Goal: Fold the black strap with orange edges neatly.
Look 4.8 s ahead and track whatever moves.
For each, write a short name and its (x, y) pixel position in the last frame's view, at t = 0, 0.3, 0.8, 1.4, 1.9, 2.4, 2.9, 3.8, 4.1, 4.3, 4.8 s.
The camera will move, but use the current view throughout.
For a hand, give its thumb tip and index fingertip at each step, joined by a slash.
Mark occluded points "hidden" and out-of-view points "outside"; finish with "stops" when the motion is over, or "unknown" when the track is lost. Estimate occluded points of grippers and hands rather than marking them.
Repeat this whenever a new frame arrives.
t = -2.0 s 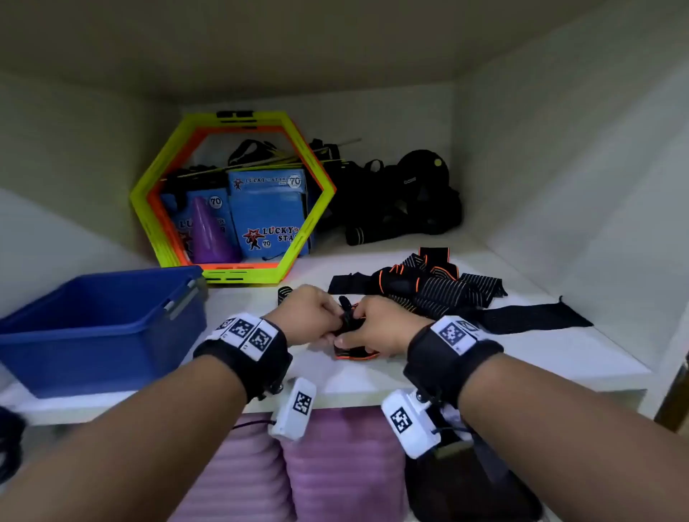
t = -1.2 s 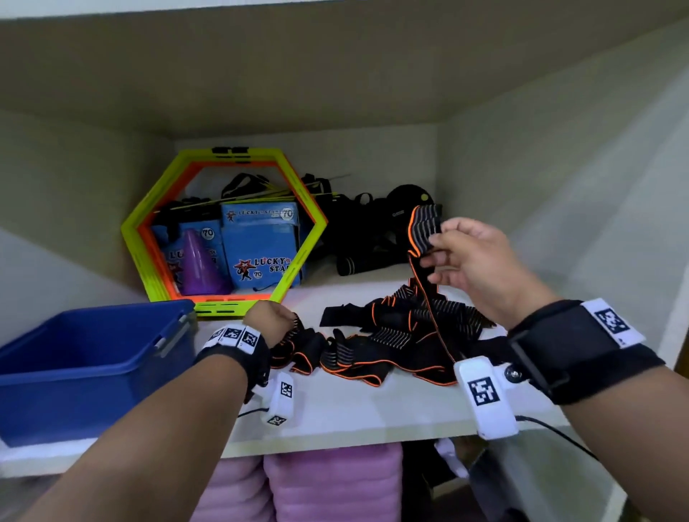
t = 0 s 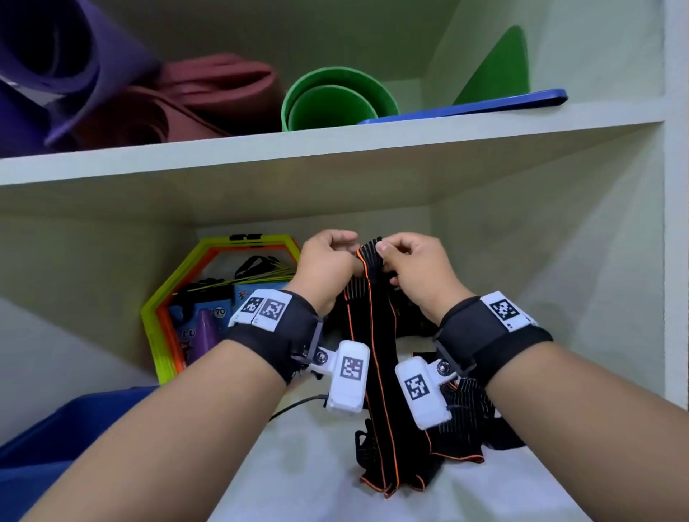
black strap with orange edges: (379, 377) (375, 383) (335, 360) (287, 420) (320, 429) (387, 436) (384, 425) (342, 439) (337, 444) (336, 443) (340, 438)
left hand: (353, 272)/(354, 241) (335, 263)/(339, 243) (308, 269)/(306, 250) (285, 375)/(287, 337) (302, 374)/(298, 356) (362, 381)/(357, 386) (358, 385)/(365, 374) (305, 510)/(331, 478) outside/(334, 491) (332, 521)/(333, 489) (325, 470)/(304, 508)
right hand: (380, 245)/(375, 251) (361, 265)/(370, 262) (336, 305)/(354, 288) (315, 332)/(314, 328) (323, 474)/(323, 449) (411, 451)/(399, 439) (400, 455)/(397, 435) (401, 487)/(381, 468) (382, 515)/(358, 477) (365, 521)/(353, 489) (358, 469)/(387, 499)

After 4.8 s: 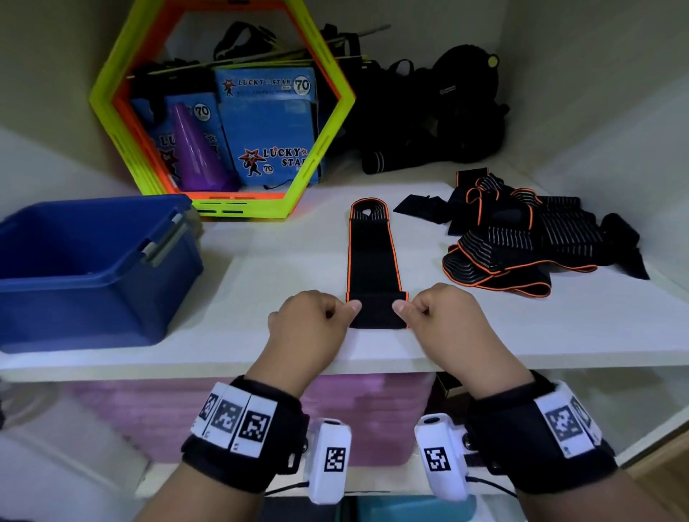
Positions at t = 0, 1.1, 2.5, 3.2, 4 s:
left hand: (355, 298)/(331, 333) (355, 296)/(352, 321) (357, 298)/(361, 307) (370, 291)/(353, 261) (359, 294)/(358, 283)
right hand: (395, 300)/(426, 329) (404, 293)/(425, 322) (411, 296)/(429, 324) (415, 291)/(408, 270) (411, 288)/(402, 294)

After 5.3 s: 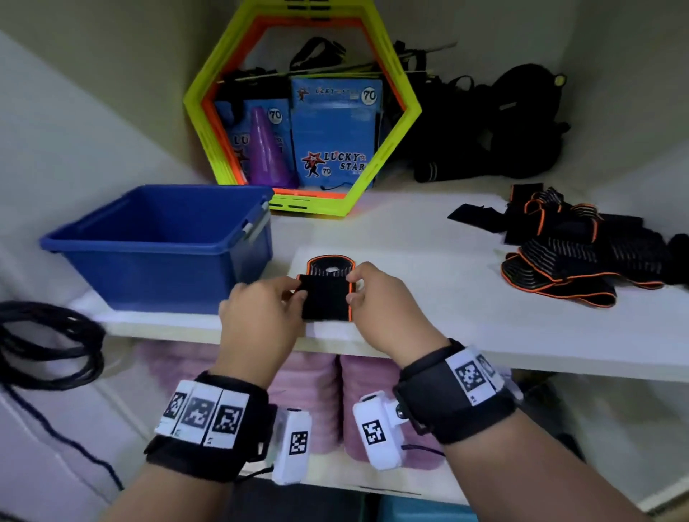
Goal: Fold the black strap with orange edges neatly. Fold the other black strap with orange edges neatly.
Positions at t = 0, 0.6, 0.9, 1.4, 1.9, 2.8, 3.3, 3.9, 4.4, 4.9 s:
black strap with orange edges: (565, 272) (535, 262) (573, 268) (643, 252) outside (668, 280) (615, 274) (598, 260) (589, 290) (575, 215)
left hand: (300, 291)/(299, 284) (500, 255)/(481, 255) (543, 274)/(532, 247) (558, 196)/(580, 188) outside (656, 77)/outside (655, 75)/(683, 47) (580, 206)/(577, 176) (568, 220)/(605, 154) (585, 98)/outside
right hand: (352, 295)/(348, 279) (532, 254)/(566, 243) (614, 247)/(633, 256) outside outside outside (613, 182)/(655, 113) (648, 171)/(658, 162) (637, 180)/(643, 144) (602, 176)/(643, 140)

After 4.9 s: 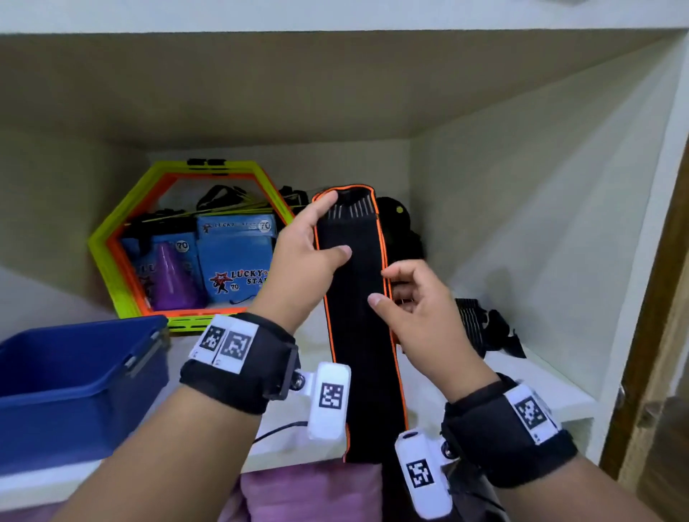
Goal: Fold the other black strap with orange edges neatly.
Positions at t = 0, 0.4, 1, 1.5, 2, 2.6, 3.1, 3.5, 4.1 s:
black strap with orange edges: (361, 323) (341, 306) (347, 356) (353, 373) (359, 363) (356, 364) stops
left hand: (348, 253)/(336, 195) (327, 252)/(317, 201) (320, 303)/(326, 276) (323, 331)/(324, 310) (346, 344)/(348, 349) (361, 436)/(358, 380) (368, 441)/(363, 409) (367, 419)/(367, 391) (356, 403)/(356, 400)
right hand: (371, 296)/(382, 276) (345, 331)/(365, 315) (367, 409)/(368, 393) (391, 383)/(381, 392) (407, 381)/(392, 377) (390, 425)/(376, 373) (373, 439)/(367, 402) (370, 421)/(360, 383) (371, 397)/(370, 409)

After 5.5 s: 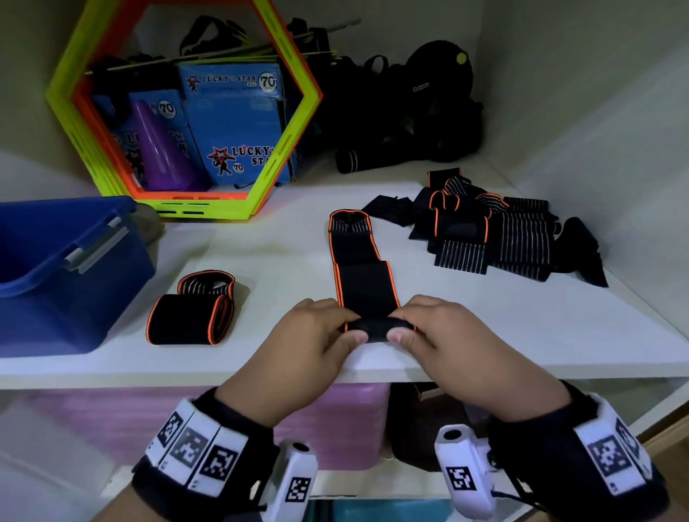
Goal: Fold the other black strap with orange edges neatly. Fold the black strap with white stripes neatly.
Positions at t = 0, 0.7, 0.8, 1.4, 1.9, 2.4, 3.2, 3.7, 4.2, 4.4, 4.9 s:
black strap with orange edges: (192, 311) (192, 311) (192, 311) (192, 311) (192, 311) (192, 311) (192, 311) (192, 311) (206, 305) (190, 301) hidden
black strap with orange edges: (363, 278) (372, 278) (372, 277) (372, 267) (377, 277) (376, 269) (386, 280) (368, 279) (258, 305) (231, 306) (267, 287)
left hand: (363, 331)/(364, 328) (365, 314)/(353, 301) (365, 314)/(358, 307) (360, 309)/(356, 289) (359, 292)/(359, 294) (360, 295)/(353, 305) (349, 268)/(347, 263) (383, 287)/(387, 271) (203, 323)/(202, 305) (187, 322)/(181, 305) (382, 238)/(373, 232)
right hand: (391, 328)/(389, 335) (382, 308)/(390, 303) (382, 308)/(388, 306) (392, 298)/(394, 276) (398, 288)/(399, 299) (398, 293)/(418, 314) (422, 253)/(405, 264) (390, 264)/(357, 268) (288, 315)/(286, 291) (262, 318)/(261, 293) (475, 246)/(492, 262)

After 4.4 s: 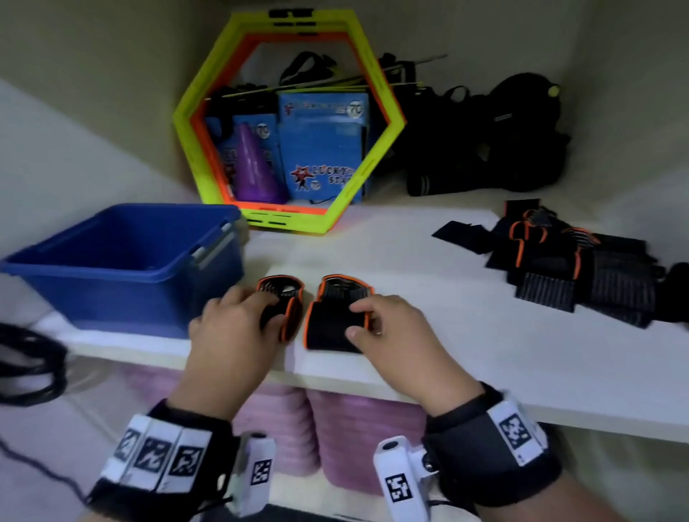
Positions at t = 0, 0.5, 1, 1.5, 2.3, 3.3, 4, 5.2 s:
black strap with orange edges: (281, 305) hidden hidden hidden hidden hidden (312, 330) (312, 330)
black strap with orange edges: (337, 314) (372, 305) stops
black strap with white stripes: (619, 282) (619, 282) (620, 272) (634, 219) (607, 219) (639, 218) (617, 217) (523, 172)
left hand: (278, 324)/(273, 307) (482, 266)/(467, 259) (562, 308)/(568, 290) (578, 257)/(570, 259) outside (618, 26)/(644, 10) (559, 40)/outside outside
right hand: (348, 329)/(347, 305) (574, 282)/(593, 301) (628, 300)/(625, 290) (658, 193)/(665, 206) outside (653, 45)/(676, 9) (611, 23)/outside (502, 266)/(504, 231)

